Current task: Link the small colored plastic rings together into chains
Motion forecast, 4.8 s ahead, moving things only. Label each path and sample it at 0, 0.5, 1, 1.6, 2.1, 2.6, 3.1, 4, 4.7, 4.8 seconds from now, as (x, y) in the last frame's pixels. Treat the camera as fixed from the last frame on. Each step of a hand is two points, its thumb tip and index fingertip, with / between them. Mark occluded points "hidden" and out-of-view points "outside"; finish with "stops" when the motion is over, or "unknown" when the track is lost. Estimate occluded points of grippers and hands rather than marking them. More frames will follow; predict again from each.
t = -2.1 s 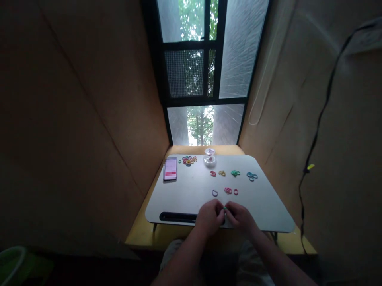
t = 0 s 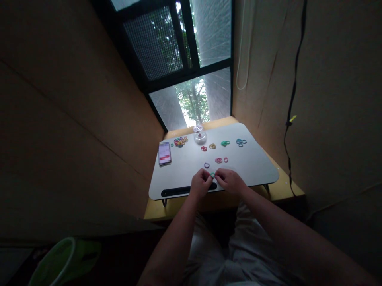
small green ring: (213, 175) (214, 178) (214, 177) (214, 177) (214, 177) (215, 177) (228, 143) (212, 169) (214, 174) (214, 175)
right hand: (217, 177)/(217, 180) (217, 177)/(218, 180) (217, 178)/(219, 181) (217, 177)/(219, 181) (217, 177)/(218, 180) (217, 175)/(217, 179) (225, 143)/(228, 145) (213, 170)/(216, 170) (216, 175)/(218, 177) (216, 176)/(218, 178)

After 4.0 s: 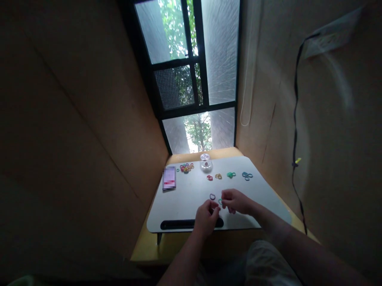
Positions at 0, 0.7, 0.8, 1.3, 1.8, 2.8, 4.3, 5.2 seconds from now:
small green ring: (220, 202) (221, 209) (221, 210) (222, 210) stops
right hand: (221, 203)/(224, 204) (223, 210)/(225, 212) stops

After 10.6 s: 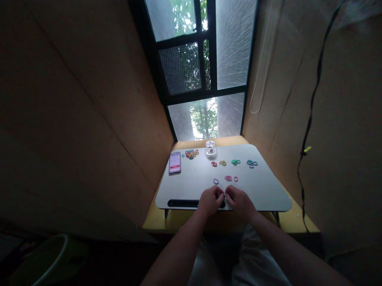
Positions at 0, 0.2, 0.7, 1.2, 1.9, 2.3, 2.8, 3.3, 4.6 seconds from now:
small green ring: (225, 195) (225, 195) (225, 194) (225, 194) (225, 195) (225, 195) (225, 194) (225, 194) (234, 175)
right hand: (227, 194)/(228, 197) (227, 195)/(227, 196) (227, 195)/(228, 197) (227, 194)/(228, 196) (227, 194)/(228, 197) (227, 195)/(228, 196) (227, 195)/(228, 196) (227, 194)/(228, 196) (236, 175)/(235, 176)

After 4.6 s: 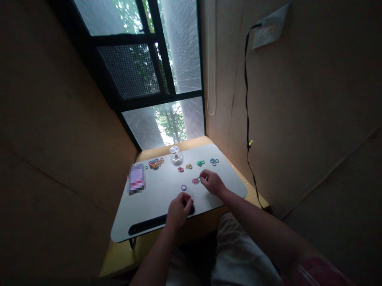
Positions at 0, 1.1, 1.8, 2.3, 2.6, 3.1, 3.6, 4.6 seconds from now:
small green ring: (199, 178) (201, 162) stops
small orange ring: hidden hidden hidden hidden hidden (155, 162) (150, 162) (186, 195)
left hand: (191, 199)/(190, 201) (190, 200)/(190, 202) (189, 201)/(189, 201) (168, 182)/(168, 179) (151, 167)/(150, 164) (156, 167)/(155, 167) (152, 162)/(150, 164) (186, 197)/(186, 197)
right hand: (201, 178)/(200, 179) (202, 162)/(202, 162) (213, 178)/(214, 180) (213, 178)/(213, 180) (212, 178)/(213, 180) (212, 178)/(213, 180) (212, 177)/(213, 179) (187, 197)/(187, 197)

